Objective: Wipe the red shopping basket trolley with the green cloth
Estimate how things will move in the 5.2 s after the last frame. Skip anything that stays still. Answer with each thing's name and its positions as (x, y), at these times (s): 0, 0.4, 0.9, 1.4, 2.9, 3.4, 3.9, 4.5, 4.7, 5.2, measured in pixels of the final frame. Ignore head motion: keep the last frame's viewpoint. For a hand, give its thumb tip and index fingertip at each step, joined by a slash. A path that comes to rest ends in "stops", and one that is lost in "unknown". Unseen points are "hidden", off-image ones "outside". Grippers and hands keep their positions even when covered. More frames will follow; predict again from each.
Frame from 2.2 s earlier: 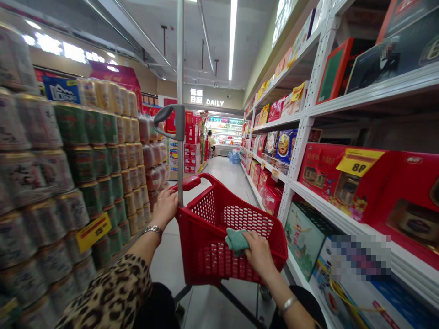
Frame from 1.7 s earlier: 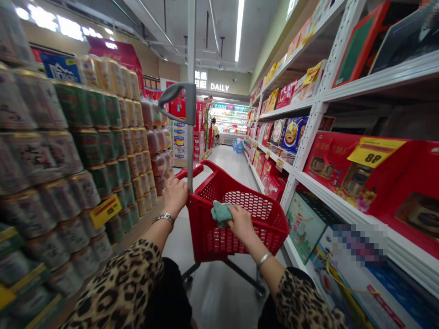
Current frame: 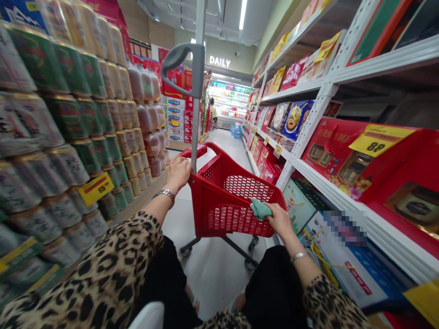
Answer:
green cloth: (260, 209) (259, 210) (253, 211) (229, 200) (262, 214) (263, 213) (241, 208) (223, 202) (232, 206) (254, 212)
left hand: (188, 163)/(192, 167) (187, 169)/(191, 162) (198, 171)/(188, 165) (192, 172)/(185, 162) (192, 172)/(183, 161) stops
right hand: (269, 215)/(263, 204) (268, 215)/(262, 206) (263, 217)/(258, 207) (235, 206)/(234, 195) (269, 219)/(262, 208) (272, 219)/(265, 207) (255, 214)/(247, 202) (234, 208)/(225, 198) (241, 212)/(231, 203) (267, 219)/(256, 208)

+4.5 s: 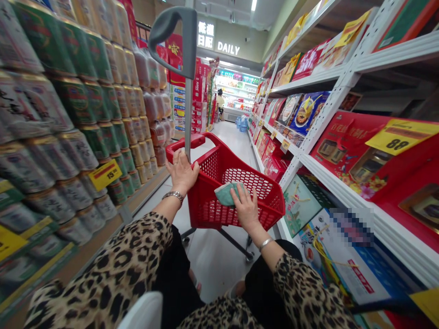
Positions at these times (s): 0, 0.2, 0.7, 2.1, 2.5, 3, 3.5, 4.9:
green cloth: (227, 194) (236, 198) (258, 206) (252, 201) (253, 203) (240, 207) (237, 205) (227, 203)
left hand: (196, 164)/(187, 151) (196, 164)/(187, 152) (197, 163)/(187, 151) (197, 164)/(189, 152) (196, 163)/(186, 150) (188, 160)/(172, 146) (206, 175)/(183, 157) (205, 172)/(199, 165)
right hand: (239, 201)/(229, 190) (245, 205)/(236, 196) (271, 213)/(260, 201) (264, 207)/(257, 197) (266, 210)/(259, 200) (253, 215)/(247, 203) (249, 213)/(245, 201) (240, 212)/(231, 201)

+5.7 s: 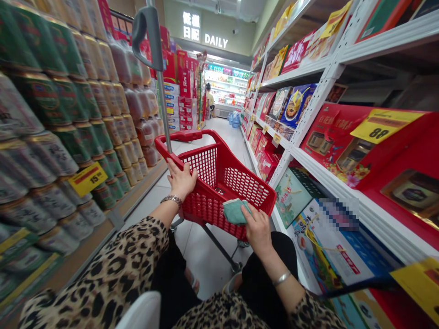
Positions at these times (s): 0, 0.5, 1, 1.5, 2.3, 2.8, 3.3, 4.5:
green cloth: (235, 212) (225, 202) (204, 196) (222, 208) (235, 213) (210, 203) (219, 212) (237, 202)
right hand: (251, 220)/(240, 207) (234, 210)/(224, 202) (207, 206)/(197, 202) (226, 216)/(217, 212) (240, 219)/(230, 215) (212, 210)/(204, 205) (220, 218)/(213, 213) (255, 210)/(243, 196)

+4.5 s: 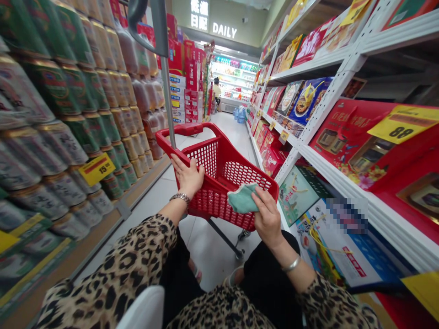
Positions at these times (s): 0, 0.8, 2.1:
green cloth: (243, 198) (236, 201) (242, 207)
right hand: (261, 207)/(249, 192) (249, 206)/(240, 198) (255, 212)/(244, 205)

